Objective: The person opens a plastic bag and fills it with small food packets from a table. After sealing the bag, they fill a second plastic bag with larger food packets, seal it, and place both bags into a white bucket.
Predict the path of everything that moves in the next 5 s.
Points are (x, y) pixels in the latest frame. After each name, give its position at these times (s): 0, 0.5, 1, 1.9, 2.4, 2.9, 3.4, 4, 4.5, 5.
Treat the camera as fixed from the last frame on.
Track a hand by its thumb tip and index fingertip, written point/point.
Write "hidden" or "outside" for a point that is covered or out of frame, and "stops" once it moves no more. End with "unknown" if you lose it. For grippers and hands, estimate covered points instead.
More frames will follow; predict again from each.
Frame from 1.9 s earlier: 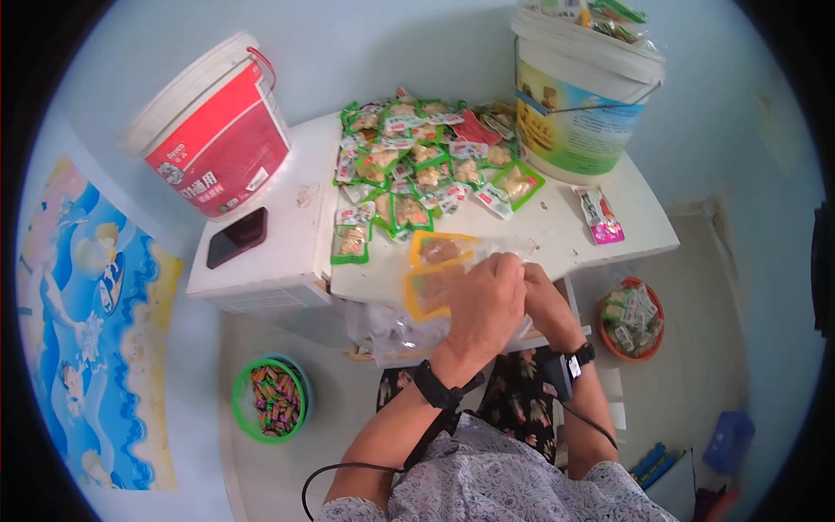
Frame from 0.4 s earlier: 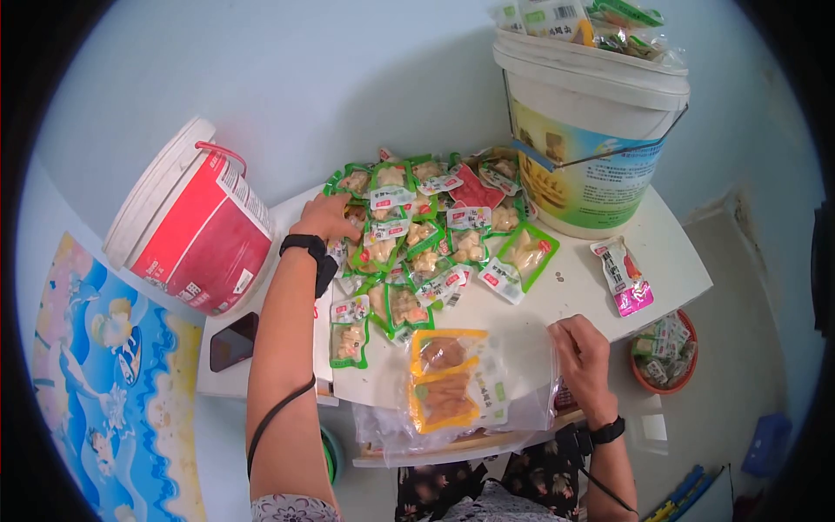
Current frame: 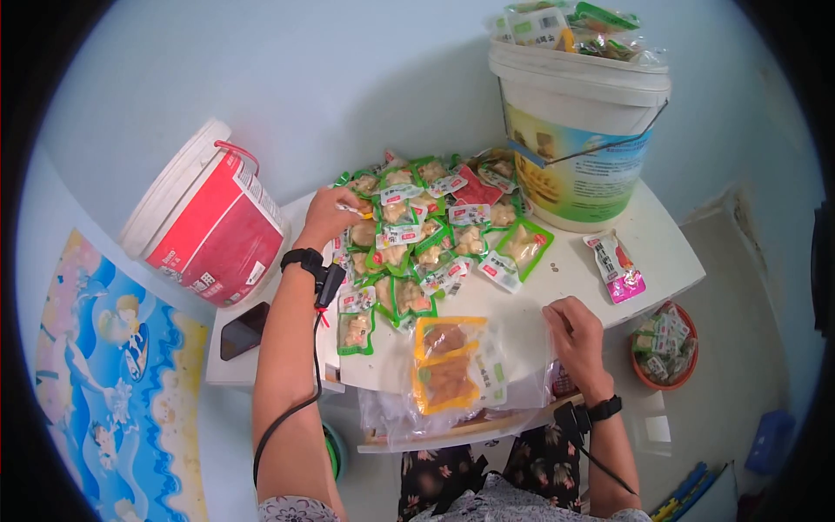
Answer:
clear zip bag with yellow packets: (478, 360) (482, 362) (486, 370) (486, 370) (486, 347) (478, 345) (484, 358) (505, 355) (500, 362) (500, 336)
yellow-edged snack packet: (355, 209) (389, 253) (540, 369) (518, 436) (595, 369) (557, 376) (515, 365) (472, 349) hidden hidden
left hand: (355, 221)/(352, 205) (360, 300)/(356, 274) (493, 416)/(486, 384) (494, 455)/(494, 415) (538, 394)/(515, 366) (524, 378)/(515, 377) (541, 393)/(541, 392) (514, 419)/(502, 372) (487, 385)/(462, 343) (488, 348)/(468, 309)
right hand: (549, 314)/(553, 315) (567, 308)/(564, 315) (543, 402)/(554, 377) (560, 427)/(559, 411) (624, 372)/(621, 373) (584, 372)/(581, 366) (555, 365)/(548, 357) (516, 368)/(516, 312) (507, 376)/(507, 319) (517, 339)/(515, 303)

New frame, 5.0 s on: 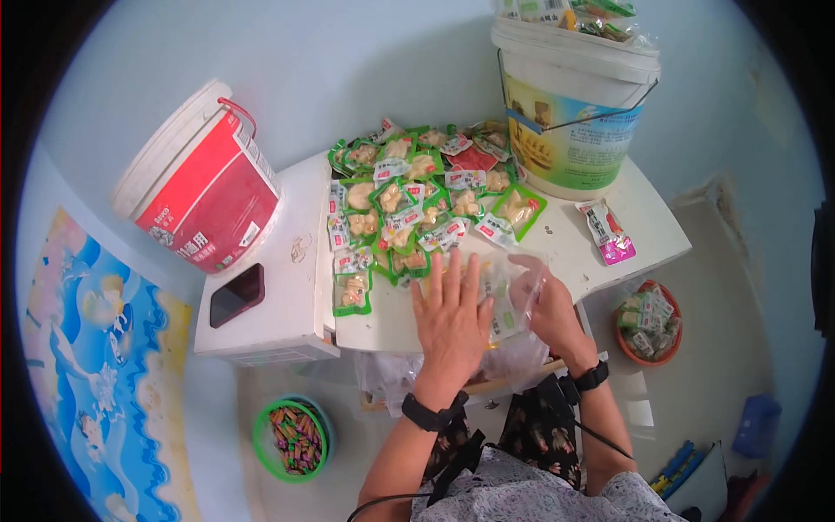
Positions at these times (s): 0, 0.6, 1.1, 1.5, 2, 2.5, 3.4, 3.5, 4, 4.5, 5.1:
narrow red snack packet: hidden hidden hidden hidden hidden hidden (403, 155) (409, 166) (406, 168) (412, 202) (427, 196)
left hand: (490, 301)/(471, 262) (465, 268)/(445, 236) (415, 177)/(376, 158) (489, 187)/(461, 158) (441, 179)/(435, 167) (370, 246)/(375, 226) (465, 163)/(430, 140) (480, 164)/(449, 140) (410, 191)/(394, 179) (379, 237)/(392, 216) (376, 237)/(386, 200)
right hand: (517, 294)/(515, 258) (555, 271)/(553, 271) (550, 273)/(554, 266) (547, 280)/(551, 270) (550, 283)/(553, 273) (550, 282)/(551, 270) (539, 282)/(543, 267) (540, 282)/(543, 265) (541, 280)/(544, 266) stops

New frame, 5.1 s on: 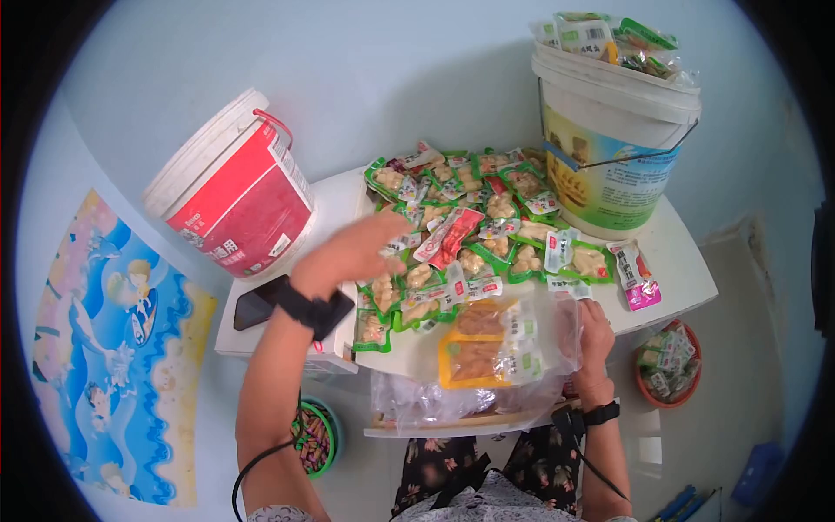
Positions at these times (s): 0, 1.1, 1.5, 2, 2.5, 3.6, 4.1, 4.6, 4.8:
clear zip bag with yellow packets: (509, 342) (511, 340) (511, 342) (512, 342) (511, 342) (548, 377) (548, 377) (537, 366) (541, 358)
yellow-edged snack packet: hidden hidden (426, 253) hidden hidden (515, 331) (594, 401) (648, 355) (620, 345)
left hand: (403, 265)/(416, 228) (436, 260)/(414, 226) (434, 251)/(412, 224) (420, 231)/(408, 220) (418, 219)/(411, 219) (485, 316)/(499, 302) (568, 449)/(592, 445) (540, 399)/(541, 379) (571, 376)/(557, 352)
right hand: (568, 321)/(570, 308) (565, 325)/(566, 306) (564, 323)/(567, 306) (563, 321)/(566, 307) (563, 322)/(567, 307) (627, 339)/(621, 329) (604, 407)/(596, 381) (660, 356)/(652, 349) (631, 348)/(620, 343)

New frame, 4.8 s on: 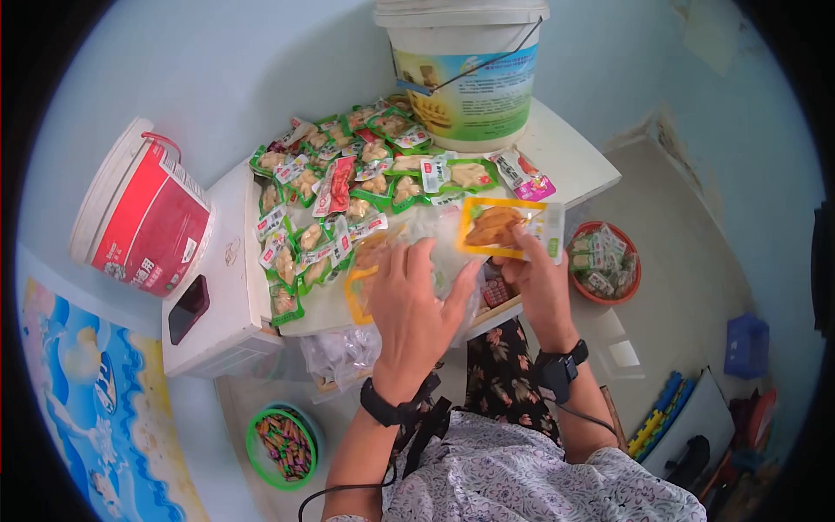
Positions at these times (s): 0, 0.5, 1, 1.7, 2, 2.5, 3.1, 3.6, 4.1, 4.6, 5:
clear zip bag with yellow packets: (420, 254) (398, 265) (389, 275) (369, 277) (387, 276) (400, 268) (401, 258) (403, 252) stops
yellow-edged snack packet: (510, 230) (483, 256) (399, 279) (371, 296) hidden hidden hidden hidden hidden hidden hidden
left hand: (461, 266)/(436, 246) (452, 256)/(448, 254) (469, 256)/(461, 257) (444, 264)/(440, 255) (371, 274)/(367, 260) (293, 178)/(292, 172) (390, 108)/(374, 97) (346, 167)/(354, 149) (364, 113)/(353, 111) (383, 115)/(383, 107) (338, 145)/(359, 138)
right hand: (521, 229)/(511, 229) (498, 254)/(489, 246) (450, 267)/(443, 265) (433, 288)/(433, 275) (449, 234)/(447, 245) (473, 205)/(479, 218) (470, 213)/(474, 216) (469, 210)/(474, 210) stops

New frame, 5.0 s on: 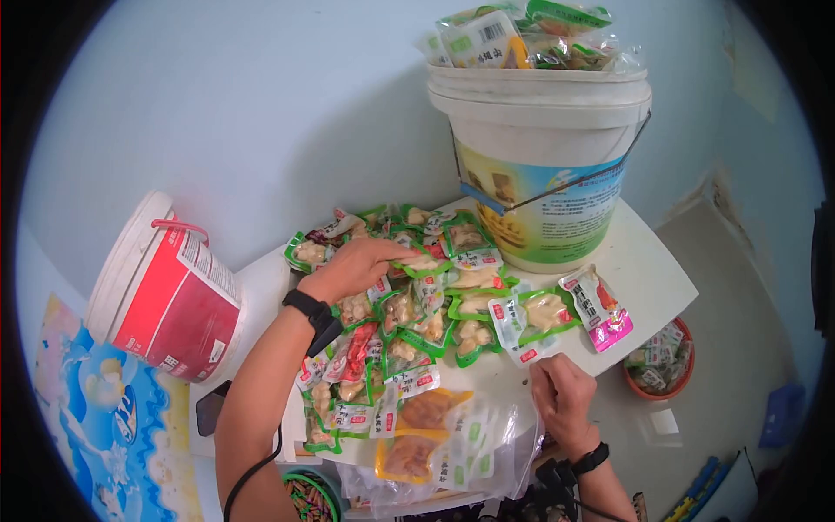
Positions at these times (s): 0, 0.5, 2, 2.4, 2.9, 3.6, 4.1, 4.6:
clear zip bag with yellow packets: (459, 440) (455, 439) (465, 450) outside outside (459, 465) (460, 481) (464, 472)
yellow-edged snack packet: hidden hidden (425, 226) (415, 348) outside (585, 474) (538, 469) (455, 452)
left hand: (386, 261)/(412, 252) (378, 255)/(383, 245) (409, 197)/(409, 197) (357, 341)/(371, 325) outside (526, 484)/(517, 472) (514, 509)/(524, 506) outside/(536, 515)
right hand: (535, 370)/(541, 371) (535, 369)/(539, 371) (535, 372)/(541, 371) (588, 382)/(580, 384) outside/(561, 508) (598, 483)/(595, 470) (560, 468)/(545, 458) (478, 459)/(483, 445)

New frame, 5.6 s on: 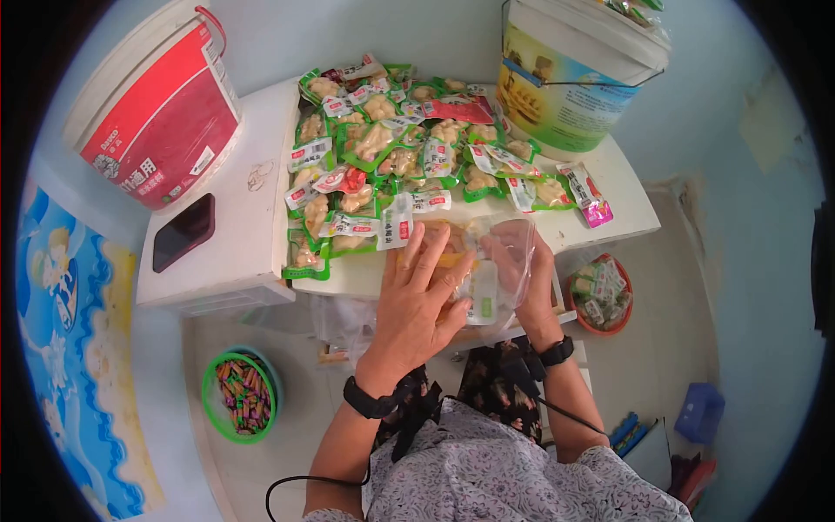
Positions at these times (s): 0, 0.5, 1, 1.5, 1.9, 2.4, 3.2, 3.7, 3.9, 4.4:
clear zip bag with yellow packets: (470, 271) (482, 268) (460, 210) (467, 206) (470, 192) (460, 205) (474, 179) (470, 209) (479, 221) (475, 212)
left hand: (461, 303)/(462, 245) (464, 297)/(451, 242) (439, 303)/(386, 248) (476, 261)/(393, 168) (465, 238)/(442, 199) (460, 248)/(452, 220) (431, 274)/(448, 220) (463, 264)/(455, 231) (463, 263)/(451, 225) (459, 251)/(450, 218)
right hand: (488, 242)/(497, 233) (529, 257)/(534, 233) (505, 208)/(485, 154) (519, 183)/(489, 148) (539, 155)/(529, 140) (495, 256)/(512, 187) (509, 221)/(529, 160) (509, 248)/(502, 191) (499, 255)/(492, 212) (498, 241)/(493, 202)

